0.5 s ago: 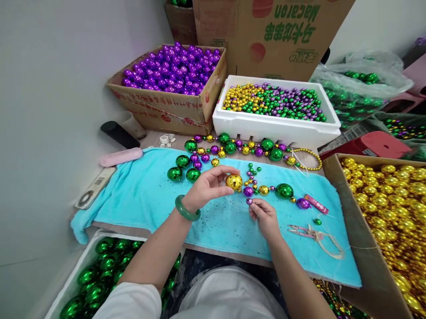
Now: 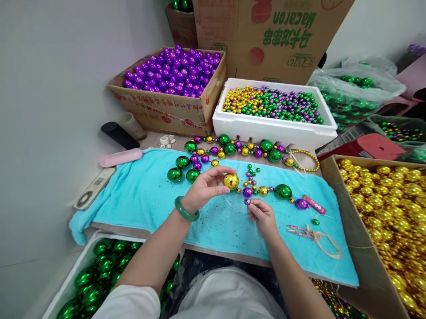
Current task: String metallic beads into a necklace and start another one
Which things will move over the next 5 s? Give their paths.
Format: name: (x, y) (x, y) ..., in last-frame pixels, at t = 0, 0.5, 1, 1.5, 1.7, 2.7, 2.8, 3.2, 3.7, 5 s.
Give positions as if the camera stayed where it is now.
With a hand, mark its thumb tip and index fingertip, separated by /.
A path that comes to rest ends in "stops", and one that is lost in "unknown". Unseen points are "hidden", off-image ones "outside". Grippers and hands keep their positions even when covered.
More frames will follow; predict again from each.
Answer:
large gold bead: (231, 181) (230, 182) (229, 181) (228, 182) (227, 182) (229, 185) (227, 188) (240, 194) (243, 198) (230, 193)
beading string with small purple bead: (247, 202) (247, 202) (249, 202) (249, 203) (249, 204) (248, 203) (246, 203) (247, 202) (250, 205) (237, 200)
left hand: (230, 190)/(233, 173) (228, 187)/(233, 173) (226, 186)/(233, 173) (224, 186)/(230, 172) (223, 186)/(230, 173) (225, 191)/(231, 177) (229, 192)/(234, 179) (236, 171)/(241, 166) (250, 167)/(254, 169) (211, 172)/(211, 163)
right hand: (249, 204)/(247, 205) (249, 204)/(247, 205) (251, 205)/(250, 206) (251, 205)/(250, 206) (251, 206)/(250, 206) (250, 206)/(249, 207) (248, 206)/(247, 206) (249, 205)/(247, 206) (252, 208)/(249, 209) (240, 204)/(240, 206)

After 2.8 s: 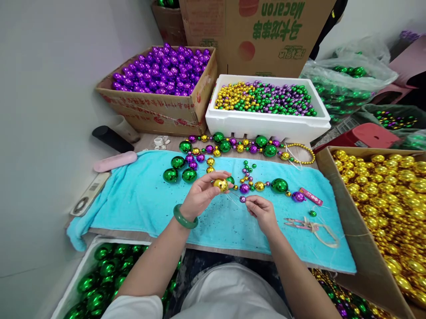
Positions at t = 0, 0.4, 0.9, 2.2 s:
large gold bead: (221, 185) (237, 190) (240, 194) (227, 190)
beading string with small purple bead: (243, 199) (244, 198) (247, 201) (233, 197)
left hand: (223, 189)/(228, 176) (231, 168)/(236, 163) (246, 164)/(251, 165) (205, 170)/(206, 161)

